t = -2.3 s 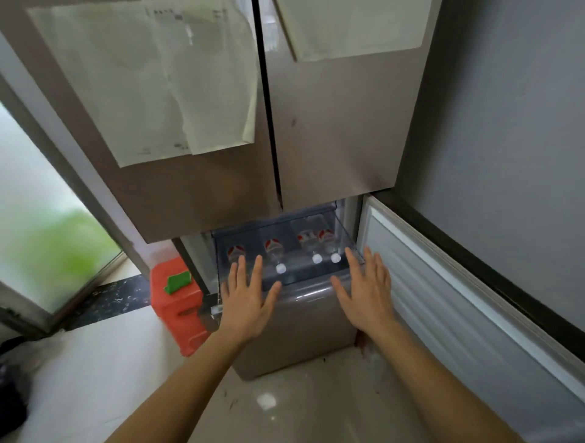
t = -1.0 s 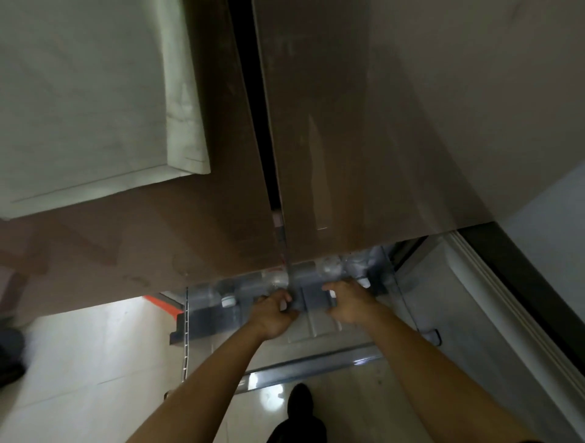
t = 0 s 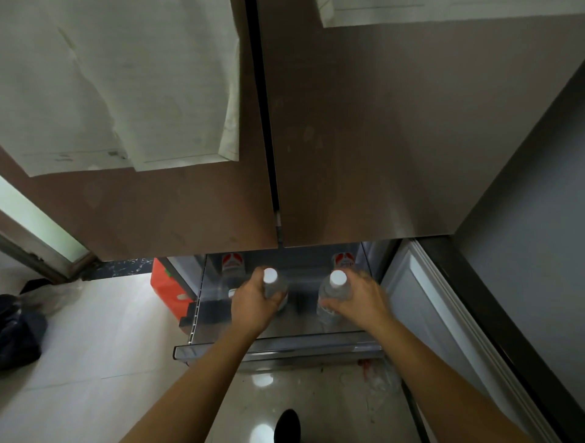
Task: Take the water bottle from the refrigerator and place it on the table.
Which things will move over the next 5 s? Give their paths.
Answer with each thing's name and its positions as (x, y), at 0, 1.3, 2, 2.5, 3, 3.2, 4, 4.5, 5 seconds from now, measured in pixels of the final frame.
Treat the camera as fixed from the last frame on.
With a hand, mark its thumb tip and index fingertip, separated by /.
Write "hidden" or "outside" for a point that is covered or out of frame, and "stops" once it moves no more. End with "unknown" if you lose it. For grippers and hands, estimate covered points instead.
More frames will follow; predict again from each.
clear water bottle with red label: (273, 290) outside hidden hidden hidden hidden hidden hidden hidden
clear water bottle with red label: (333, 296) (141, 380) hidden hidden hidden hidden hidden hidden hidden
left hand: (285, 292)/(271, 272) outside unknown
right hand: (320, 302)/(335, 271) (132, 410)/(132, 334) unknown

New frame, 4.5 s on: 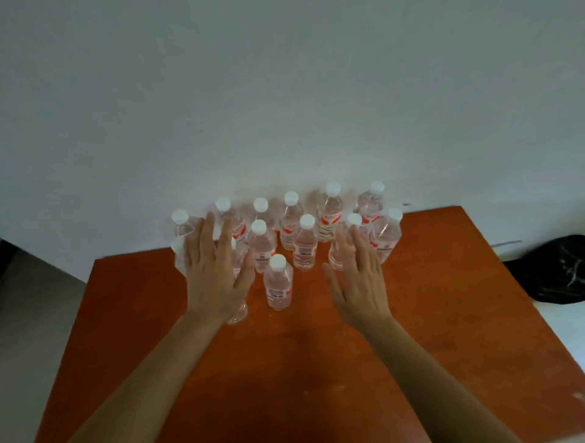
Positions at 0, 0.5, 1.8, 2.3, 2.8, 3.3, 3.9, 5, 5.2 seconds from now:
left hand: (250, 250)/(229, 217) outside unknown
right hand: (327, 262)/(341, 228) outside unknown

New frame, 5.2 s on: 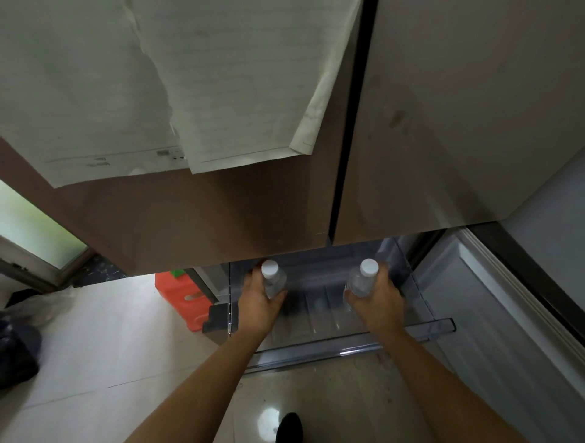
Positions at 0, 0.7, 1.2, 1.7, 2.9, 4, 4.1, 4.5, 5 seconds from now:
clear water bottle with red label: (273, 279) (162, 405) hidden hidden hidden hidden hidden hidden hidden
clear water bottle with red label: (362, 280) (272, 326) outside hidden hidden hidden hidden hidden hidden
left hand: (286, 293)/(268, 265) (205, 396)/(136, 370) unknown
right hand: (345, 292)/(370, 266) (258, 352)/(264, 297) outside unknown

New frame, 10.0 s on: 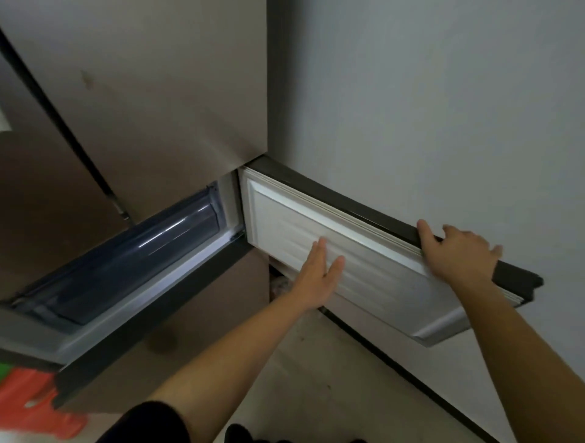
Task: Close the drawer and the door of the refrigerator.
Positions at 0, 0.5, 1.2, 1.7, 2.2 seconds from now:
brown refrigerator door with white lining: (375, 256) (355, 288) (233, 313) (179, 282) (161, 273)
left hand: (341, 259)/(322, 240) (372, 288)/(335, 273) outside/(127, 438) outside (4, 350)/outside
right hand: (423, 224)/(443, 230) (411, 263)/(392, 253) (204, 330)/(237, 293) (109, 315)/(156, 277) (72, 325)/(130, 265)

